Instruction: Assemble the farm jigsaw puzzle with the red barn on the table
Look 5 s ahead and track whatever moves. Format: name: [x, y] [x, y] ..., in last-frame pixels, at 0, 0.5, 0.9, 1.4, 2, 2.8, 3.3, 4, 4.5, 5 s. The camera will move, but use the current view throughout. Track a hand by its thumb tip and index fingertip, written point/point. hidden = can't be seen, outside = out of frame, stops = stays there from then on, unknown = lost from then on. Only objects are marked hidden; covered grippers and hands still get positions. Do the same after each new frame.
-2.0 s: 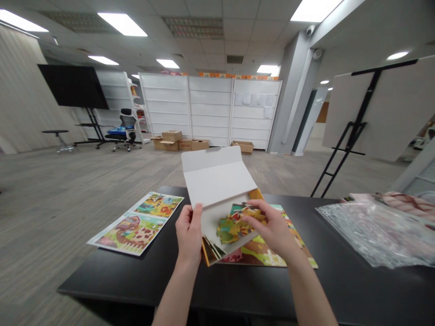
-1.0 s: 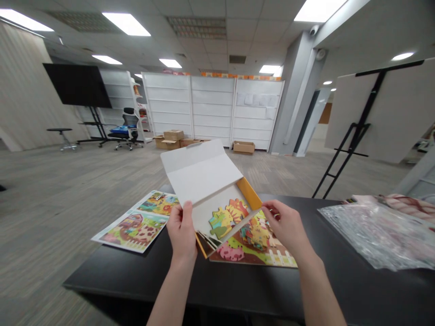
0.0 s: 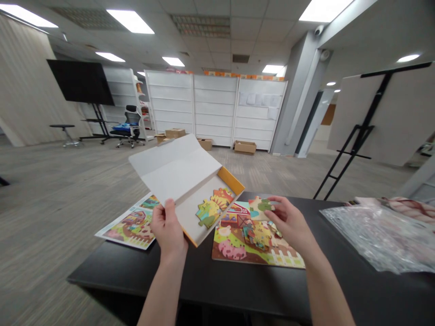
yellow puzzle box with white lid: [190, 192] [205, 195] [221, 197] [236, 203] [183, 190] [217, 198] [231, 202] [237, 202] [187, 190] [171, 203]
small stack of puzzle pieces: [262, 206] [266, 227] hidden hidden hidden hidden hidden hidden hidden hidden
green and yellow puzzle pieces: [208, 214] [208, 214] [208, 214] [230, 235] [253, 222] hidden hidden hidden [233, 237] [233, 237]
orange striped puzzle piece: [222, 198] [222, 198] [222, 198] [222, 198] [222, 198] [241, 213] [248, 222] [250, 229] [267, 201] [274, 202]
left hand: [173, 199]/[174, 210] [185, 199]/[185, 211] [202, 202]/[201, 213] [212, 205]/[210, 219] [167, 200]/[167, 213] [195, 201]/[193, 212] [205, 204]/[202, 215] [210, 206]/[207, 217] [164, 197]/[163, 208] [151, 203]/[148, 208]
right hand: [265, 210]/[265, 202] [268, 223]/[268, 220] [250, 214]/[249, 209] [235, 235]/[230, 225] [256, 215]/[257, 214] [255, 211]/[250, 210] [252, 229]/[244, 213] [256, 232]/[250, 221] [266, 205]/[271, 204] [274, 203]/[278, 202]

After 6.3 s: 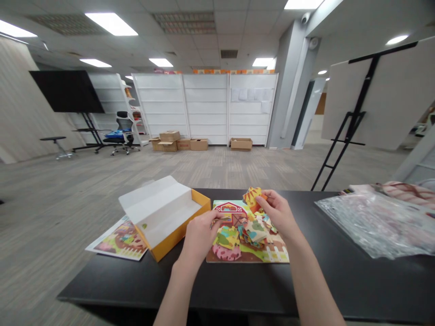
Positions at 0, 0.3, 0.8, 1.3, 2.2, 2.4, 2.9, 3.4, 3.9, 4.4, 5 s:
orange striped puzzle piece: [254, 199] [255, 199] [246, 204] [241, 207] [268, 194] [266, 203] [272, 210] [277, 220] hidden hidden hidden
yellow puzzle piece with orange patch: hidden hidden [228, 235] [229, 221] [230, 219] [233, 222] [241, 227] [281, 257] [292, 250] [294, 251] [294, 253]
left hand: [220, 219]/[223, 218] [225, 230]/[229, 231] [232, 246]/[233, 227] [233, 219]/[228, 207] [231, 222]/[221, 212] [233, 224]/[227, 219] [243, 233]/[234, 230] [278, 260]/[272, 253] [291, 256]/[290, 249] [302, 267]/[293, 244] [307, 272]/[294, 251]
right hand: [254, 197]/[255, 197] [259, 197]/[259, 197] [252, 200]/[250, 202] [244, 203]/[245, 210] [270, 197]/[271, 195] [268, 201]/[270, 197] [270, 207]/[266, 202] [274, 230]/[273, 212] [287, 219]/[286, 211] [295, 237]/[292, 232] [284, 227]/[279, 224]

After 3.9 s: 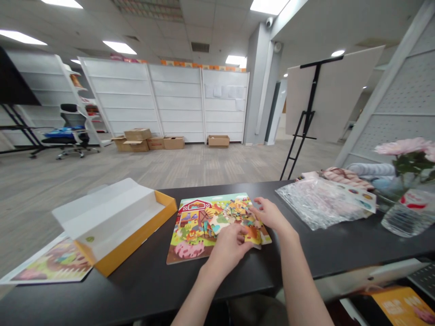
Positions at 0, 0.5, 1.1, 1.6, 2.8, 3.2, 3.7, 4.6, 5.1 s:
yellow puzzle piece with orange patch: [252, 236] [255, 236] [256, 239] [256, 240] [260, 233] [260, 231] [260, 232] [258, 236] [258, 236]
left hand: [250, 242]/[249, 236] [259, 250]/[253, 231] [262, 253]/[254, 237] [260, 258]/[254, 239] [262, 248]/[256, 230] [264, 243]/[258, 231] [265, 243]/[258, 232] [177, 225]/[178, 226] [178, 224]/[178, 228]
right hand: [250, 209]/[251, 202] [257, 225]/[255, 220] [247, 217]/[244, 215] [253, 218]/[248, 220] [260, 215]/[257, 216] [259, 215]/[258, 217] [258, 215]/[258, 217] [258, 216]/[258, 218] [259, 216]/[259, 221]

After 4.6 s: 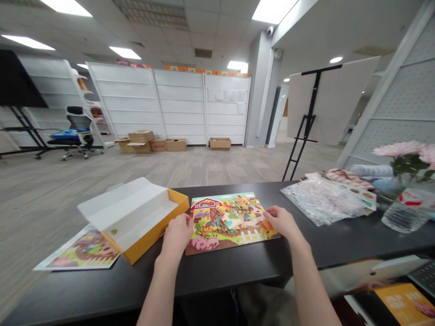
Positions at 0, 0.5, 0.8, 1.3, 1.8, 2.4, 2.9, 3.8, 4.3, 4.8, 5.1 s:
left hand: [191, 220]/[191, 222] [192, 219]/[191, 223] [192, 219]/[191, 222] [192, 218]/[192, 222] [193, 218]/[192, 222] [192, 220]/[192, 224] [192, 222]/[191, 222] [206, 237]/[206, 223] [207, 228]/[202, 221] stops
right hand: [266, 213]/[265, 214] [266, 212]/[266, 217] [266, 211]/[265, 214] [265, 211]/[264, 212] [262, 209]/[262, 212] [263, 212]/[264, 216] [241, 208]/[243, 201] [240, 210]/[241, 207] [239, 210]/[240, 206] [239, 207]/[241, 204] [241, 210]/[242, 206]

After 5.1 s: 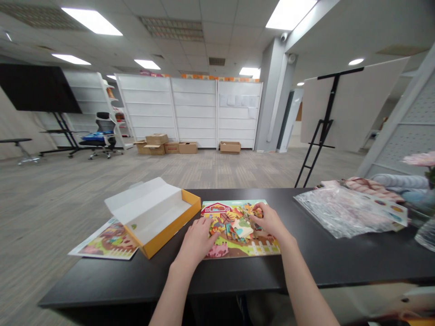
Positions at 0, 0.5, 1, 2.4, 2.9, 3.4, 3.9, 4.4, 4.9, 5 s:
yellow and brown puzzle pieces: [257, 212] [286, 208] [292, 215] stops
green tree puzzle piece: hidden [254, 212] [254, 212] [263, 204] [262, 203] [263, 204] [263, 204] hidden hidden hidden
left hand: [217, 232]/[214, 224] [217, 231]/[214, 223] [217, 230]/[215, 224] [218, 229]/[217, 222] [219, 230]/[217, 222] [219, 229]/[217, 221] [217, 231]/[216, 217] stops
right hand: [252, 215]/[254, 211] [280, 211]/[284, 209] [286, 210]/[287, 210] [259, 208]/[259, 202] [259, 207]/[260, 202] [259, 207]/[260, 201] [259, 203]/[260, 199] [248, 211]/[253, 209] [249, 204]/[252, 205] [252, 198]/[253, 199]

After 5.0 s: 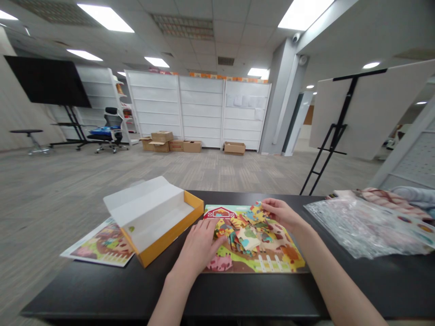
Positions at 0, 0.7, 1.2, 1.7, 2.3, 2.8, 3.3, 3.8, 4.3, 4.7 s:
yellow patterned puzzle piece: [256, 213] [270, 210] [290, 214] [287, 213] [284, 212] stops
left hand: [224, 237]/[221, 221] [215, 238]/[220, 220] [215, 239]/[219, 224] [214, 241]/[218, 224] [212, 241]/[216, 225] [247, 248]/[248, 232] [247, 253]/[250, 240] [245, 258]/[247, 240] [251, 260]/[248, 241] [251, 259]/[248, 241]
right hand: [260, 206]/[261, 207] [266, 202]/[264, 202] [291, 204]/[287, 206] [294, 207]/[289, 203] [269, 208]/[268, 208] [258, 231]/[255, 222] [259, 233]/[255, 221] [258, 234]/[255, 219] [254, 225]/[253, 220] [250, 219]/[254, 219]

